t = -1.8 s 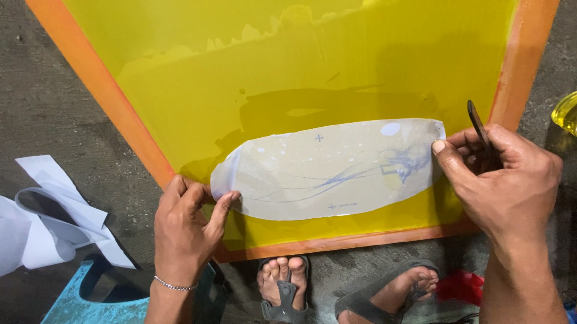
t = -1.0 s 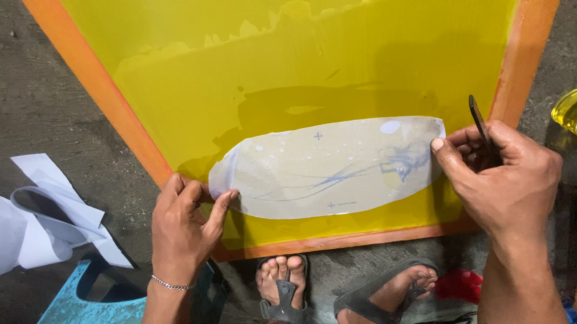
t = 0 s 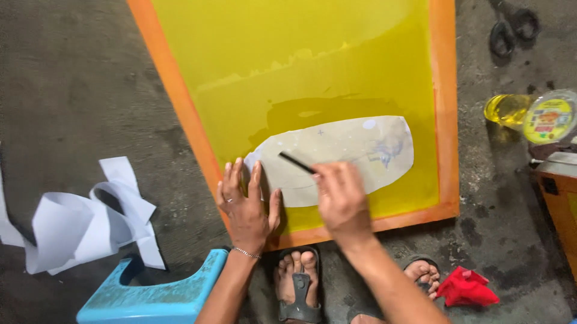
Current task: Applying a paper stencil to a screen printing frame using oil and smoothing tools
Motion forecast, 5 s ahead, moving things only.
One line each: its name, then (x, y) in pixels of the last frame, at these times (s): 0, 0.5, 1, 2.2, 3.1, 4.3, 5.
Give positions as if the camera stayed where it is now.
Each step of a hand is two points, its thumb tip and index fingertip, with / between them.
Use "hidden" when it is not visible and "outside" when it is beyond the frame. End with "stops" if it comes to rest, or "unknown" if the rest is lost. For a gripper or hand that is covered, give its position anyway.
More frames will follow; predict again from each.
black flat scraper strip: (307, 167) (270, 167) (317, 147) (395, 131) (443, 153) (249, 180) (258, 189)
left hand: (278, 189)/(259, 163) (275, 195)/(250, 166) (276, 195)/(250, 165) (277, 195)/(252, 165) (278, 194)/(254, 167) (226, 174)/(197, 140) (225, 173)/(197, 142)
right hand: (318, 174)/(314, 168) (279, 180)/(274, 172) (321, 162)/(319, 157) (395, 146)/(396, 142) (439, 168)/(449, 165) (256, 191)/(250, 183) (264, 203)/(254, 186)

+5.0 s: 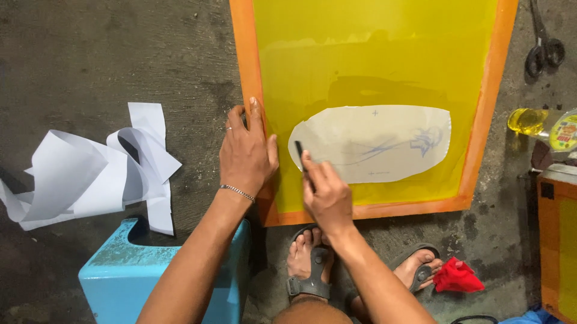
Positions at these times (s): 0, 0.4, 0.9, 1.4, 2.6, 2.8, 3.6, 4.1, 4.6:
black flat scraper strip: (303, 160) (322, 169) (306, 173) (308, 154) (313, 140) (323, 131) (330, 125) (342, 122) (347, 126)
left hand: (272, 139)/(253, 102) (288, 147)/(252, 101) (292, 145)/(253, 100) (287, 157)/(272, 120) (301, 168)/(291, 136) (300, 168)/(292, 134) (298, 168)/(302, 134) (298, 169)/(306, 126) (303, 172)/(310, 128)
right hand: (305, 175)/(301, 156) (326, 182)/(322, 162) (314, 189)/(306, 173) (317, 171)/(312, 161) (328, 157)/(319, 148) (335, 149)/(327, 139) (341, 144)/(335, 137) (349, 139)/(343, 132) (351, 149)/(347, 137)

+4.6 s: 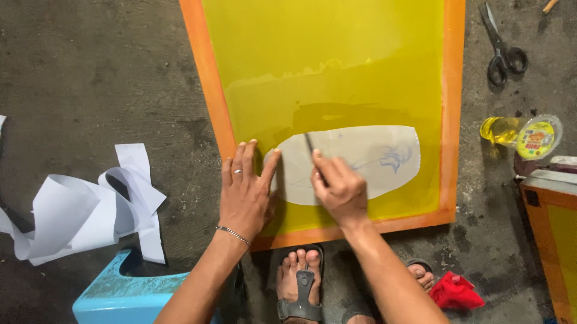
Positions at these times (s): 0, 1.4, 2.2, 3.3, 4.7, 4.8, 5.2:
black flat scraper strip: (312, 149) (379, 140) (411, 137) (399, 165) (390, 173) (397, 171) (399, 171)
left hand: (278, 195)/(278, 154) (286, 200)/(291, 149) (287, 202)/(293, 148) (347, 186)/(351, 148) (375, 173)/(365, 141) stops
right hand: (319, 170)/(313, 160) (381, 154)/(379, 150) (414, 152)/(412, 147) (399, 182)/(404, 166) (395, 195)/(395, 178) (398, 192)/(401, 180) (403, 192)/(405, 181)

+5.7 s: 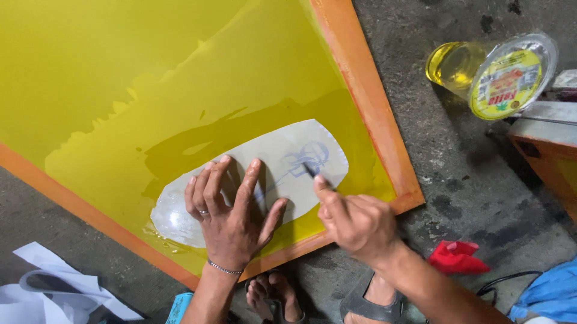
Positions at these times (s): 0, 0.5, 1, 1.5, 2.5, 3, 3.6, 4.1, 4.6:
black flat scraper strip: (310, 172) (299, 159) (293, 145) (325, 138) (348, 139) (315, 156) (321, 150) (310, 152) (317, 202)
left hand: (285, 198)/(255, 165) (281, 201)/(252, 165) (281, 200)/(247, 165) (281, 202)/(247, 165) (280, 202)/(248, 165) (282, 200)/(251, 166) (282, 199)/(251, 165) (283, 200)/(251, 165) (310, 260)/(297, 236)
right hand: (334, 196)/(320, 181) (319, 183)/(307, 168) (320, 169)/(302, 152) (328, 168)/(335, 162) (348, 163)/(364, 156) (320, 192)/(321, 165) (324, 184)/(326, 159) (316, 184)/(315, 161) (319, 213)/(330, 201)

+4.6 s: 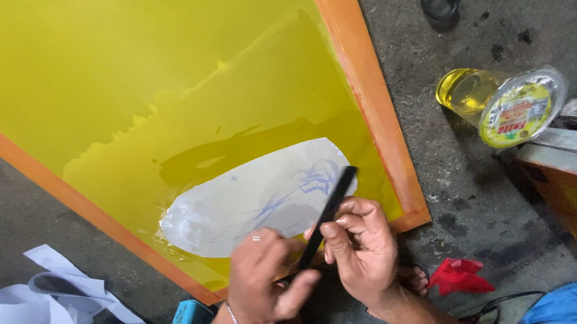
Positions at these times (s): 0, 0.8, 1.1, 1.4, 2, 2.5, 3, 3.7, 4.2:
black flat scraper strip: (326, 217) (312, 210) (314, 179) (335, 169) (336, 168) (330, 171) (373, 231) (301, 275) (275, 279)
left hand: (319, 275)/(305, 250) (297, 218)/(288, 195) (304, 190)/(294, 159) (302, 188)/(305, 157) (303, 189)/(306, 157) (303, 188)/(306, 157) (340, 265)/(333, 262) (288, 278)/(280, 279) (252, 269)/(248, 258)
right hand: (328, 228)/(338, 216) (328, 215)/(321, 203) (324, 197)/(324, 182) (336, 184)/(341, 175) (337, 183)/(341, 174) (332, 188)/(334, 176) (385, 220)/(404, 213) (311, 315)/(319, 283) (281, 285)/(276, 279)

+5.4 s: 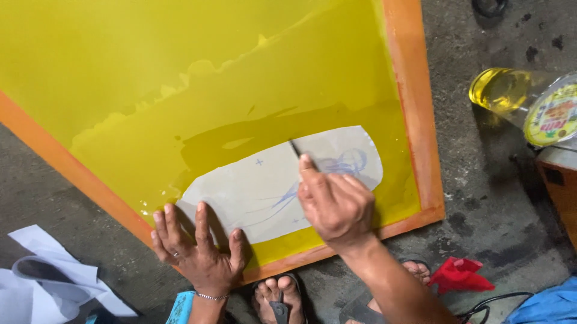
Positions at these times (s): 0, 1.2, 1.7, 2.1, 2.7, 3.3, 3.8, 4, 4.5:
black flat scraper strip: (296, 150) (315, 151) (374, 132) (289, 156) (341, 135) (374, 140) (308, 186) (330, 171) (377, 156)
right hand: (312, 175)/(303, 160) (330, 171)/(322, 164) (372, 151)/(377, 150) (307, 176)/(298, 165) (344, 158)/(344, 154) (376, 151)/(379, 143) (317, 201)/(317, 204) (337, 192)/(339, 187) (379, 175)/(382, 174)

